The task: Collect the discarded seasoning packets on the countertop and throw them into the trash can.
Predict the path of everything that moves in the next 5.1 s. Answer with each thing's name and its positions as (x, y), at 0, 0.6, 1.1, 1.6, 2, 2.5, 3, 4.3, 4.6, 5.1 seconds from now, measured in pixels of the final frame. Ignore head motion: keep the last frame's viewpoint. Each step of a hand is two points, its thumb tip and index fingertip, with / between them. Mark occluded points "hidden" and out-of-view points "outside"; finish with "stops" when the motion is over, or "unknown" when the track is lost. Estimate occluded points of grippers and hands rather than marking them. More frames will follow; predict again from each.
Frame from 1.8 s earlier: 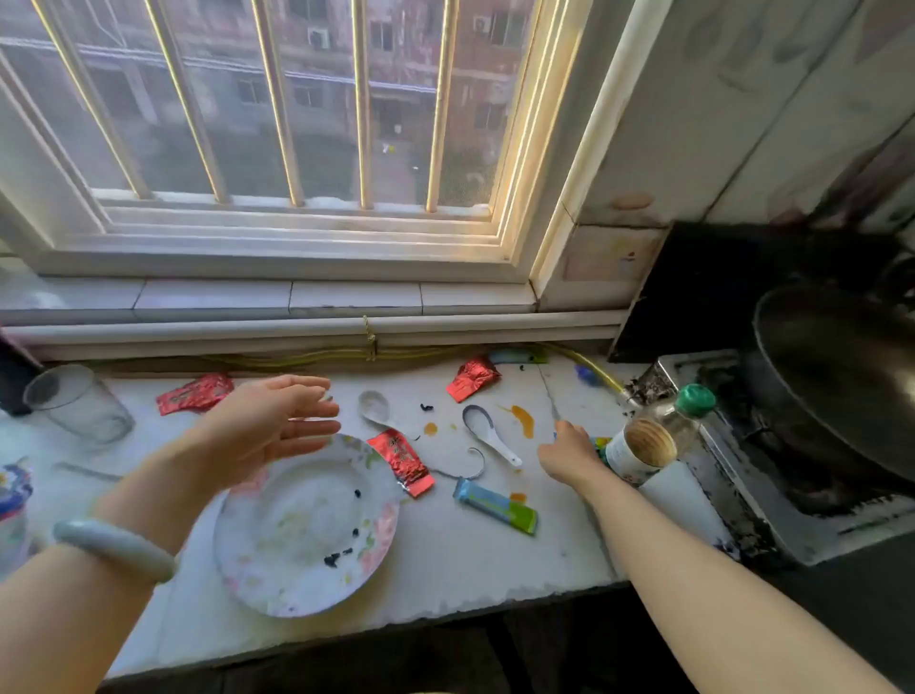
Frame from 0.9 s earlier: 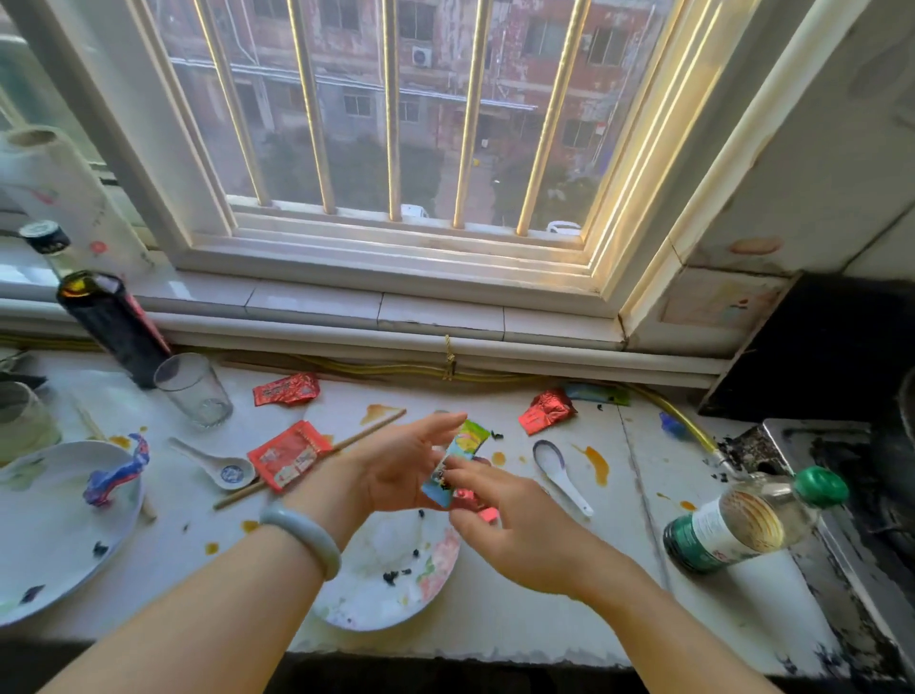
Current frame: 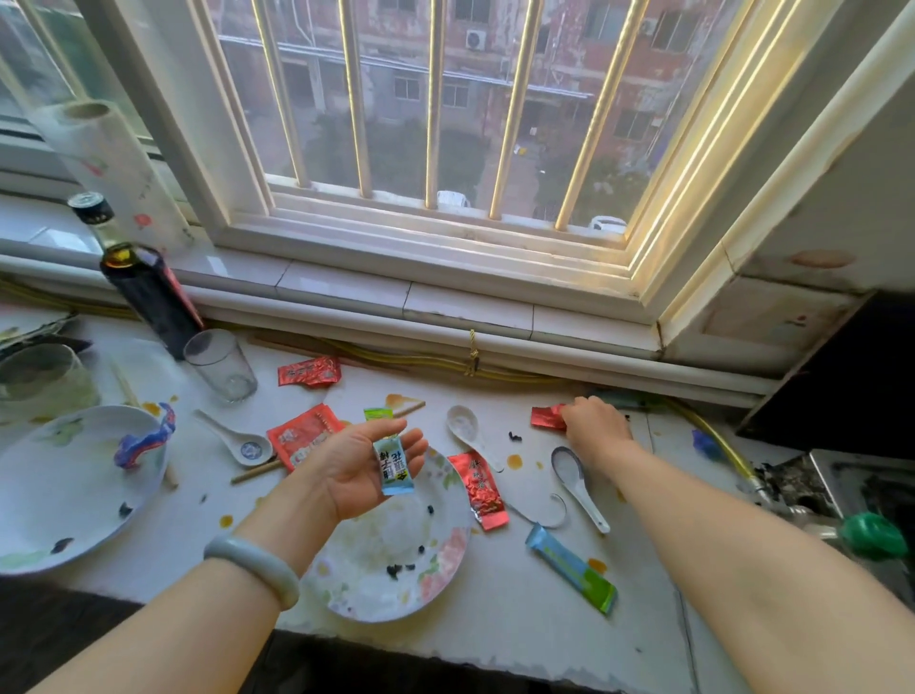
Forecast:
blue-green sachet: (389, 455) (500, 442) (470, 444) (449, 437) (446, 445) (393, 443) hidden hidden hidden hidden
crumpled red seasoning packet: (549, 416) (476, 402) (486, 423) (452, 414) (434, 415) (380, 415) (263, 387) hidden hidden hidden
blue-green sachet: (620, 399) (620, 399) (620, 399) (620, 399) (620, 399) (604, 398) (581, 400) (294, 361) (282, 372) (281, 377)
wide red seasoning packet: (305, 435) (305, 435) (305, 435) (305, 435) (305, 435) (305, 435) (305, 435) (236, 435) (149, 439) (108, 465)
patterned red seasoning packet: (309, 372) (309, 372) (309, 372) (309, 372) (309, 372) (309, 372) (309, 372) (309, 372) (295, 378) (292, 382)
left hand: (415, 427)/(422, 434) (512, 401)/(518, 403) (484, 429)/(484, 402) (456, 396)/(466, 395) (446, 386)/(452, 389) (392, 383)/(394, 387) (273, 408)/(280, 407) (243, 432)/(234, 421) (157, 443)/(152, 423) (116, 470)/(124, 448)
right hand: (576, 422)/(568, 417) (507, 413)/(503, 421) (655, 443)/(668, 429) (681, 425)/(698, 423) (657, 423)/(661, 413) (633, 417)/(624, 401) (605, 406)/(596, 401) (320, 376)/(313, 372) (298, 381)/(287, 365) (304, 382)/(304, 360)

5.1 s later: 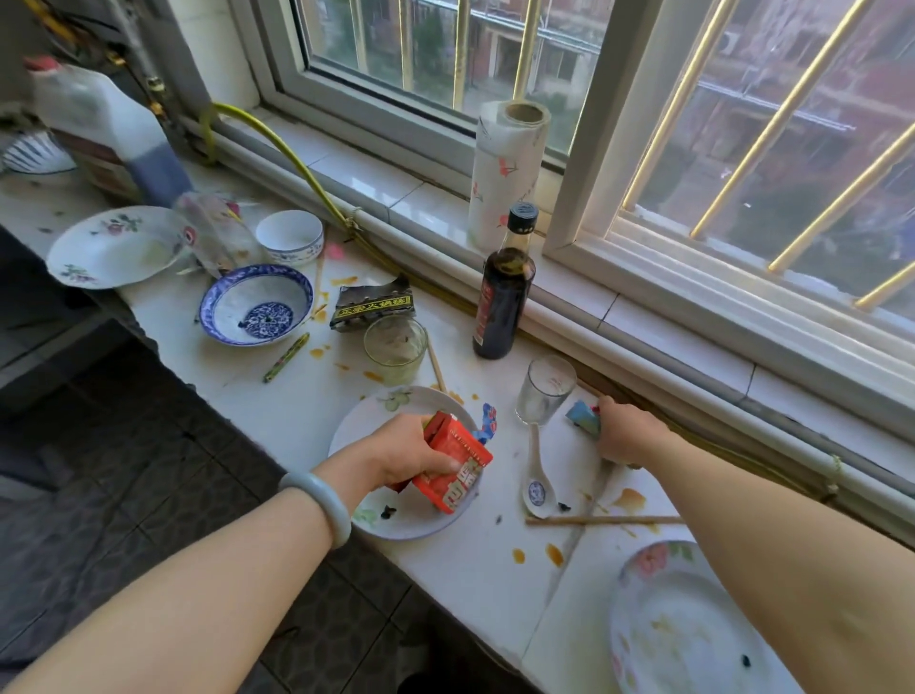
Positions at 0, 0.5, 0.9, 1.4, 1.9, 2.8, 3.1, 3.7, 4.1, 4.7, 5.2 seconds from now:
small blue wrapper: hidden hidden (608, 473) (652, 560) (738, 633) outside hidden hidden hidden hidden hidden
blue-green sachet: (583, 418) (593, 419) (637, 429) (682, 497) (736, 525) (708, 547) (736, 566) (737, 575) (721, 570) (688, 547) (668, 532)
wide red seasoning packet: (450, 462) (451, 459) (465, 428) (607, 480) (708, 541) (693, 579) (721, 594) (726, 597) (709, 582) (672, 550) (654, 532)
patterned red seasoning packet: (588, 425) (598, 435) (608, 445) (626, 501) hidden hidden hidden hidden hidden hidden hidden
twisted blue-pink wrapper: (486, 424) (475, 422) (480, 378) (627, 438) (723, 489) hidden hidden hidden hidden hidden hidden
blue-green sachet: outside outside outside outside outside outside outside outside outside outside (855, 680)
thin white plastic strip: outside outside outside outside outside outside outside outside outside outside (877, 676)
left hand: (455, 470)/(459, 448) (452, 459)/(458, 452) (468, 431)/(468, 426) (624, 499)/(635, 498) (785, 586)/(774, 585) (748, 575)/(749, 579) (778, 598)/(777, 607) (781, 610)/(780, 620) (764, 606)/(759, 609) (727, 573)/(728, 577) (709, 559)/(704, 561)
right hand: (608, 434)/(602, 405) (607, 443)/(605, 425) (616, 455)/(611, 449) (652, 530)/(639, 522) (711, 586)/(733, 545) outside outside outside outside outside (801, 680)/(822, 691)

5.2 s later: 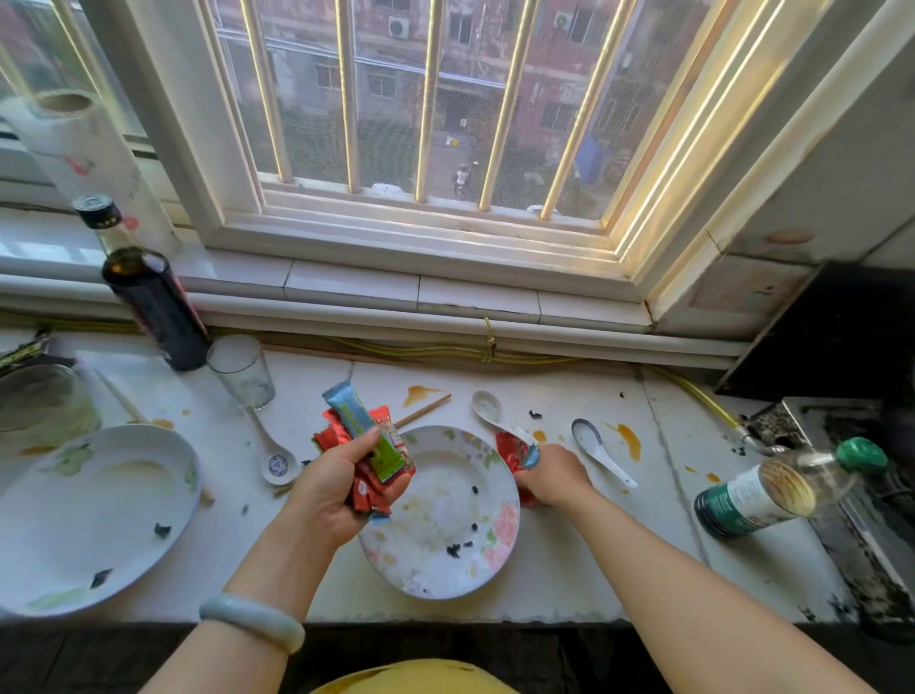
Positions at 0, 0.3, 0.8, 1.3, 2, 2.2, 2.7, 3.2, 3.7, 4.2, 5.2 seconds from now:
blue-green sachet: (365, 431) (362, 431) (377, 436) (347, 445) (52, 504) (15, 507) outside (2, 497) (2, 529) outside outside
wide red seasoning packet: (339, 436) (336, 436) (351, 440) (321, 449) hidden hidden hidden hidden hidden hidden hidden
blue-green sachet: (530, 456) (552, 455) (590, 429) (444, 411) (273, 452) (259, 450) (231, 460) (199, 432) (2, 467) outside outside
long red seasoning packet: (513, 461) (529, 465) (573, 416) (424, 394) (285, 435) (273, 436) (266, 440) (253, 414) (73, 452) outside outside
thin white plastic strip: (541, 446) (535, 435) (596, 390) (418, 371) (275, 442) (244, 458) (186, 447) (109, 431) outside outside hidden
left hand: (388, 432)/(394, 437) (385, 434)/(391, 439) (400, 439)/(407, 443) (367, 445)/(379, 449) (85, 489)/(90, 481) (47, 491)/(53, 483) (8, 500)/(15, 494) (27, 487)/(44, 482) (24, 520)/(53, 509) outside outside
right hand: (509, 479)/(525, 477) (551, 478)/(550, 479) (578, 428)/(589, 428) (428, 406)/(434, 386) (319, 444)/(316, 442) (302, 454)/(306, 453) (304, 452)/(298, 454) (276, 437)/(278, 432) (83, 475)/(93, 469) outside outside

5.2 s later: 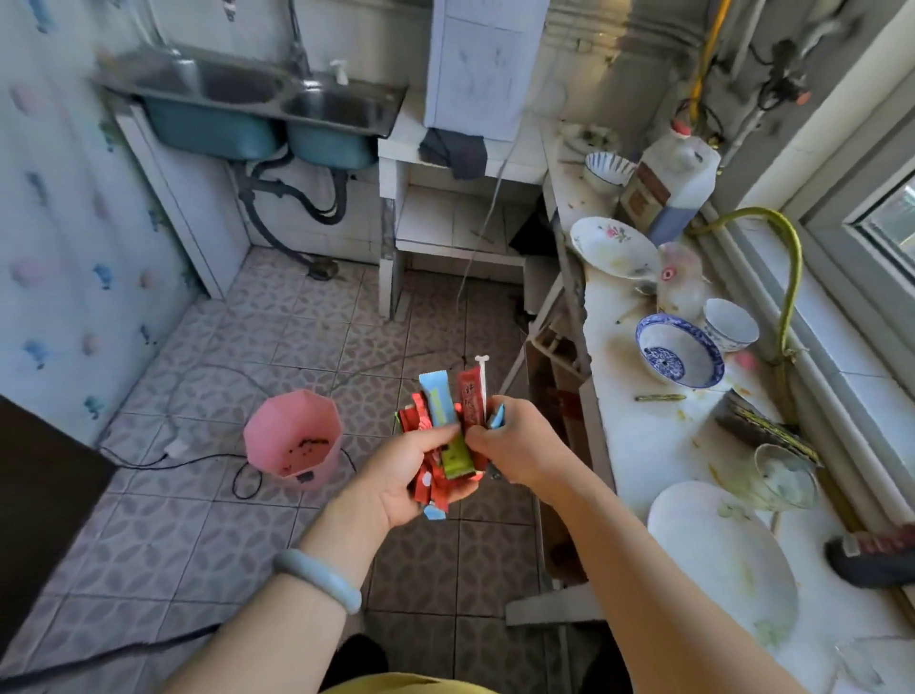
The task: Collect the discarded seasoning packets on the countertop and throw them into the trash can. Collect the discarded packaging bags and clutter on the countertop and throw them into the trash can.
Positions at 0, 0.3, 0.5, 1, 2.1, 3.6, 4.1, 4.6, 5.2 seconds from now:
blue-green sachet: (446, 422) (369, 352) (320, 330) (273, 333) hidden hidden hidden hidden hidden
blue-green sachet: (496, 418) (414, 342) (359, 318) (298, 317) hidden hidden hidden hidden hidden
long red seasoning packet: (472, 406) (391, 332) (338, 311) (281, 316) hidden hidden hidden hidden hidden
thin white plastic strip: (482, 381) (399, 311) (344, 288) hidden hidden hidden hidden hidden hidden
left hand: (462, 429)/(475, 434) (384, 355)/(396, 361) (333, 334)/(343, 337) (290, 336)/(295, 337) (279, 416)/(286, 425) (281, 343)/(290, 353) (392, 316)/(400, 322) (549, 305)/(554, 311) (657, 338)/(661, 345)
right hand: (470, 431)/(467, 434) (393, 360)/(397, 364) (340, 336)/(344, 336) (284, 334)/(289, 335) (292, 440)/(284, 430) (301, 338)/(297, 334) (420, 309)/(421, 304) (590, 312)/(592, 308) (747, 412)/(748, 402)

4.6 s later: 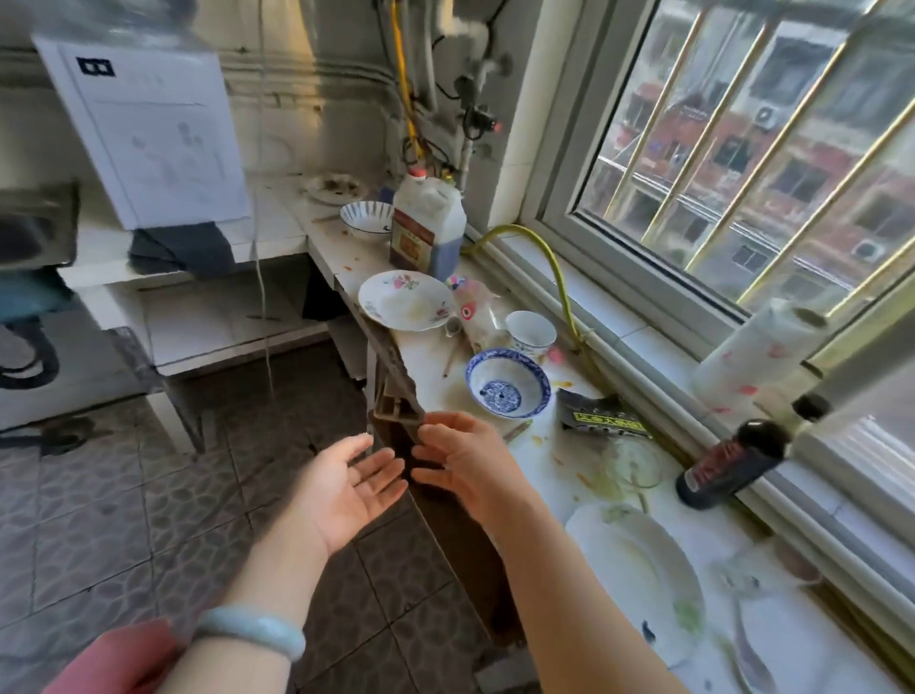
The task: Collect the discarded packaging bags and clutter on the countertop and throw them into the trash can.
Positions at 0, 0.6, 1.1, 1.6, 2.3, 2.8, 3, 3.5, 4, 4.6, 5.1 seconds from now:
black bag with yellow label: (603, 416) (600, 407) (587, 391) (507, 318) (382, 328) (375, 330) (381, 330) (417, 324) (395, 289) (361, 278) (347, 269)
clear printed plastic bag: (479, 313) (479, 313) (479, 313) (479, 313) (479, 313) (475, 315) (473, 310) (444, 275) (431, 299) (400, 298) (381, 291)
left hand: (372, 439)/(382, 437) (490, 407)/(497, 413) (479, 368)/(485, 372) (486, 311)/(496, 335) (380, 322)/(386, 324) (376, 318)/(380, 324) (385, 316)/(388, 322) (417, 297)/(425, 312) (422, 290)/(434, 304) (395, 288)/(397, 288) (376, 276)/(377, 282)
right hand: (419, 432)/(419, 420) (586, 427)/(581, 415) (609, 404)/(597, 411) (512, 353)/(506, 327) (442, 325)/(443, 307) (483, 317)/(497, 315) (482, 311)/(482, 304) (457, 283)/(457, 278) (431, 312)/(428, 308) (484, 287)/(482, 280) (484, 290)/(482, 289)

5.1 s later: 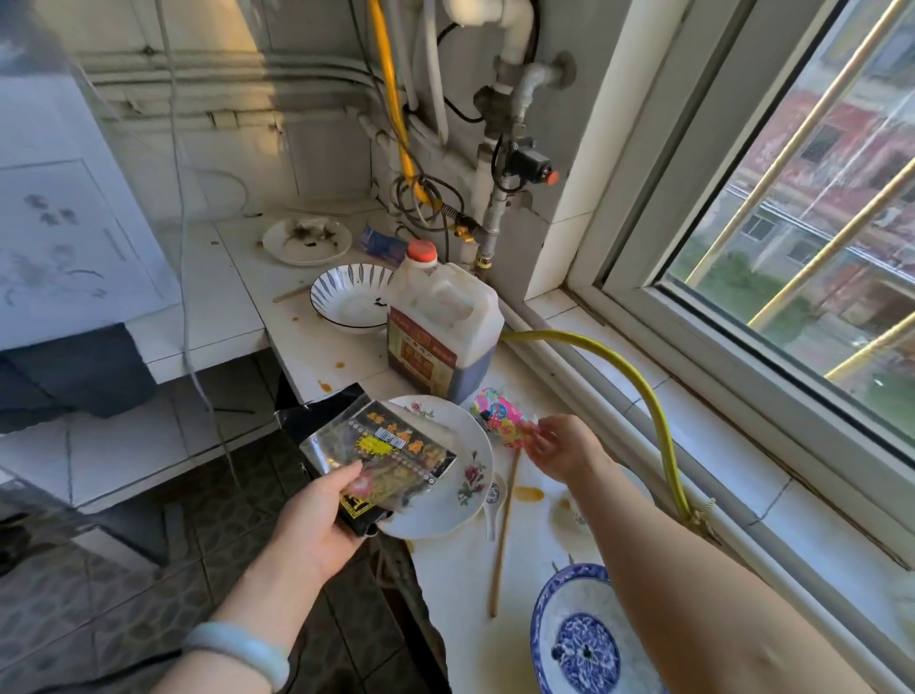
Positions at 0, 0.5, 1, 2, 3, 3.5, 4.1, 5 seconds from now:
black bag with yellow label: (322, 422) (363, 414) (436, 435) (510, 438) (505, 439) (439, 420) (402, 404) (281, 371)
clear printed plastic bag: (379, 455) (414, 457) (473, 460) (540, 487) (534, 494) (476, 476) (445, 463) (308, 412)
colorful pink wrapper: (500, 418) (537, 410) (498, 470) (527, 510) (523, 513) (458, 493) (426, 477) (301, 442)
left hand: (369, 469)/(371, 464) (400, 464)/(403, 463) (467, 460)/(482, 478) (548, 501)/(544, 498) (540, 505)/(538, 503) (474, 482)/(469, 477) (440, 462)/(436, 458) (298, 410)/(332, 418)
right hand: (537, 432)/(532, 425) (585, 413)/(581, 403) (542, 495)/(534, 471) (632, 569)/(621, 566) (718, 591)/(715, 604) (647, 541)/(645, 551) (664, 547)/(663, 571) (303, 432)/(299, 409)

